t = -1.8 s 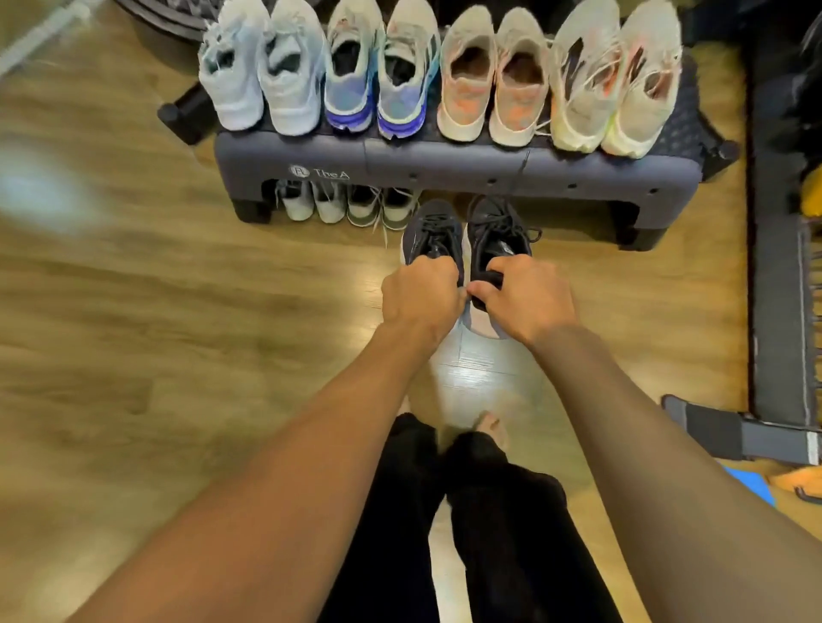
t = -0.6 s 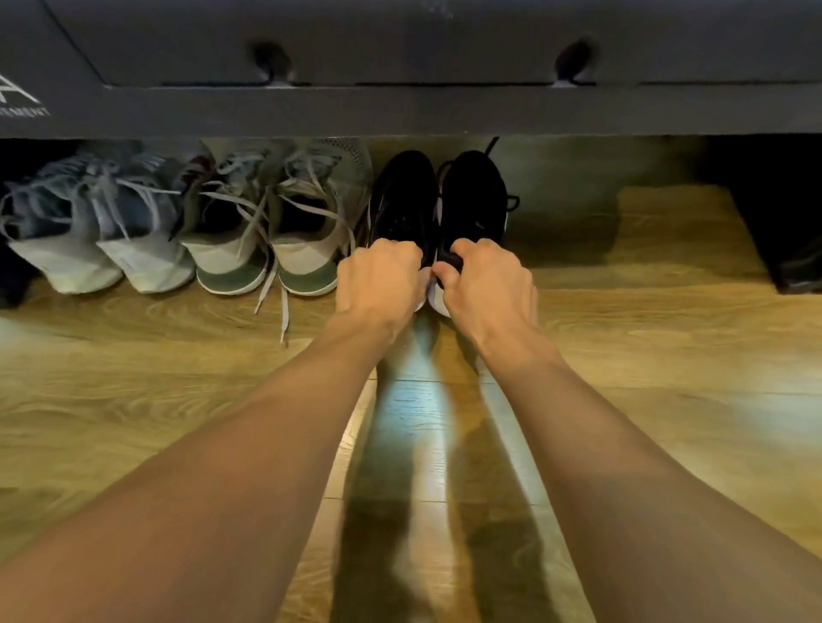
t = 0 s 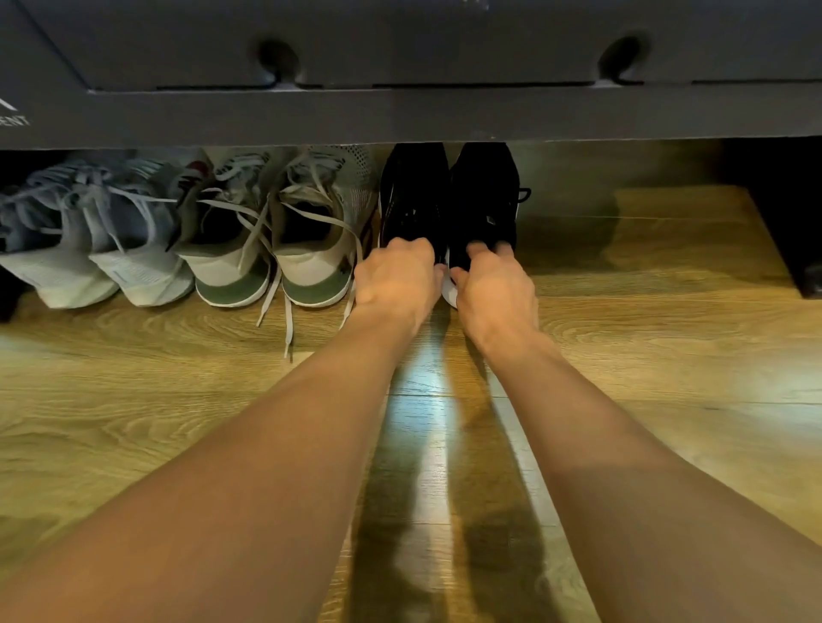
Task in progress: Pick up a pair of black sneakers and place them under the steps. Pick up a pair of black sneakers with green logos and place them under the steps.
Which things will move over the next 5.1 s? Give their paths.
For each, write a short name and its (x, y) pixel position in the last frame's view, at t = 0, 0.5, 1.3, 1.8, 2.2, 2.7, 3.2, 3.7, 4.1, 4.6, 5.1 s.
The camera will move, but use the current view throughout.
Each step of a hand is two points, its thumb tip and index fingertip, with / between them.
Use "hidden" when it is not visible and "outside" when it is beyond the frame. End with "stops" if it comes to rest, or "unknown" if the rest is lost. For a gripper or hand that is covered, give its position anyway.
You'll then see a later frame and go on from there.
black sneaker with white sole: (414, 216) (440, 178) (440, 178) (440, 178) hidden hidden hidden hidden hidden hidden hidden
black sneaker with white sole: (483, 216) (533, 212) (533, 212) (533, 212) hidden hidden hidden hidden hidden hidden hidden
left hand: (436, 258)/(413, 253) (447, 260)/(423, 228) unknown

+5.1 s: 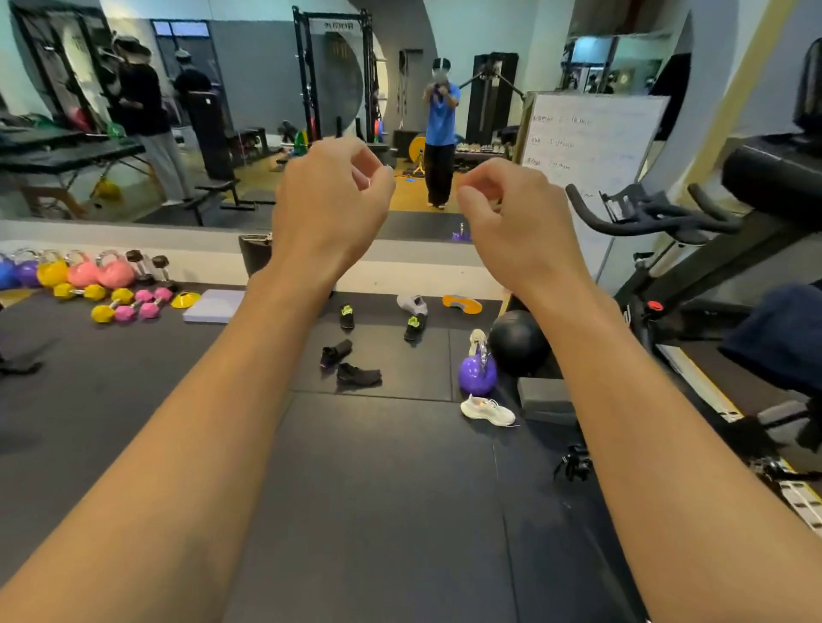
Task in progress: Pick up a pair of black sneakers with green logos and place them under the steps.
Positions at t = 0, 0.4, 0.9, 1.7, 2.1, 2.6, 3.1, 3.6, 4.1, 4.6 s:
black sneaker with green collar: (415, 328) (415, 328) (415, 328) (415, 328) (415, 328) (415, 328) (413, 323) (410, 326) (379, 312) (366, 311)
left hand: (387, 158)/(387, 167) (367, 147)/(368, 152) (356, 141)/(357, 146) (375, 170)/(375, 173) (381, 205)/(382, 207) (389, 269)/(390, 270) (392, 306)/(392, 308) (392, 307)/(391, 309) (364, 307)/(361, 306) (352, 318)/(350, 315)
right hand: (466, 181)/(453, 184) (406, 164)/(400, 169) (382, 149)/(378, 151) (389, 174)/(387, 177) (395, 209)/(392, 211) (400, 274)/(399, 276) (404, 316)/(407, 315) (404, 318)/(405, 319) (378, 308)/(379, 309) (368, 308)/(368, 309)

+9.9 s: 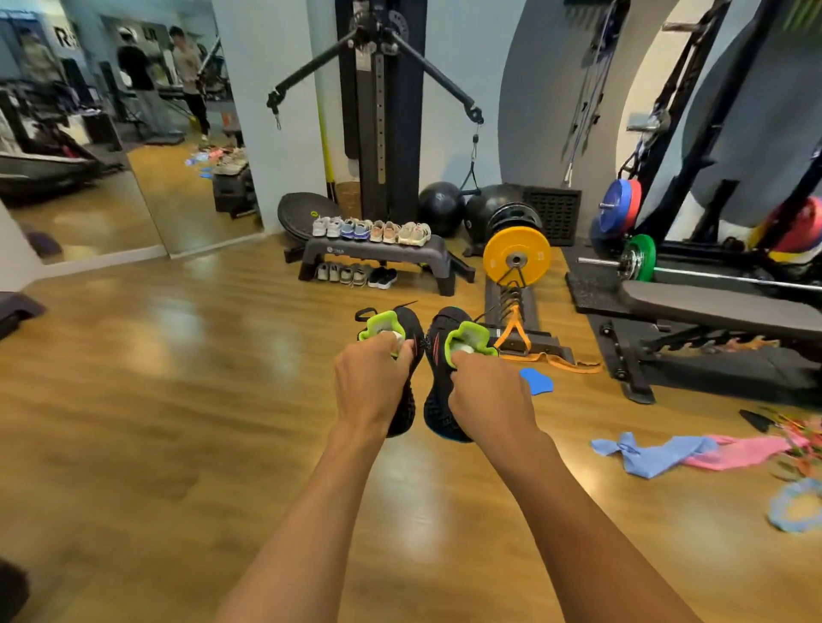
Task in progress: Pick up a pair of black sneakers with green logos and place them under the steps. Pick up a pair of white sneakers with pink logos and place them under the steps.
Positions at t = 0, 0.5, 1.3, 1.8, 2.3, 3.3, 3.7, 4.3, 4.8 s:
black sneaker with green collar: (398, 360) (369, 205) (352, 159) (366, 167) (374, 209) (390, 264) stops
black sneaker with green collar: (456, 372) (397, 213) (369, 165) (378, 171) (382, 216) (398, 268) stops
left hand: (406, 340)/(395, 361) (370, 222)/(365, 231) (360, 175)/(357, 181) (372, 186)/(368, 190) (380, 225)/(376, 226) (398, 271)/(396, 274) (404, 275)/(402, 277) (404, 278)/(402, 278) (401, 272)/(399, 271)
right hand: (461, 374)/(458, 373) (403, 235)/(401, 235) (376, 184)/(375, 185) (383, 190)/(382, 191) (386, 231)/(386, 231) (403, 278)/(402, 277) stops

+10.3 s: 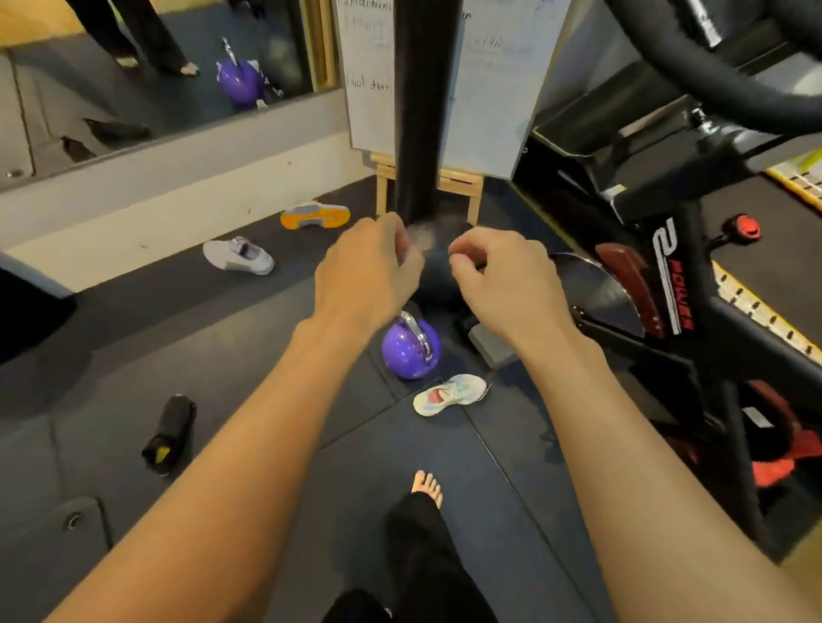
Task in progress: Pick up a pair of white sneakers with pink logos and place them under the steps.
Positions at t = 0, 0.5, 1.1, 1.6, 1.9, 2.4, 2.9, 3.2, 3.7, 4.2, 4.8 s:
white sneaker with pink insole: (451, 394) (451, 394) (440, 395) (415, 406) (367, 367) (330, 301) (342, 286) (344, 290) (329, 270) (298, 91) outside
white sneaker with pink insole: (376, 285) (376, 285) (376, 285) (376, 285) (376, 285) (376, 285) (375, 281) (380, 284) (364, 280) (356, 108) outside
left hand: (417, 240)/(406, 247) (416, 329)/(413, 327) (426, 407)/(433, 399) (418, 393)/(417, 390) (368, 357)/(363, 353) (337, 301)/(330, 302) (345, 298)/(342, 294) (348, 299)/(344, 295) (336, 275)/(330, 272) (303, 81)/(295, 80) outside
right hand: (453, 249)/(445, 246) (426, 330)/(423, 329) (437, 381)/(433, 380) (413, 363)/(411, 363) (368, 323)/(364, 324) (355, 287)/(354, 288) (366, 294)/(371, 284) (374, 301)/(380, 293) (355, 278)/(361, 271) (335, 84)/(341, 88) outside

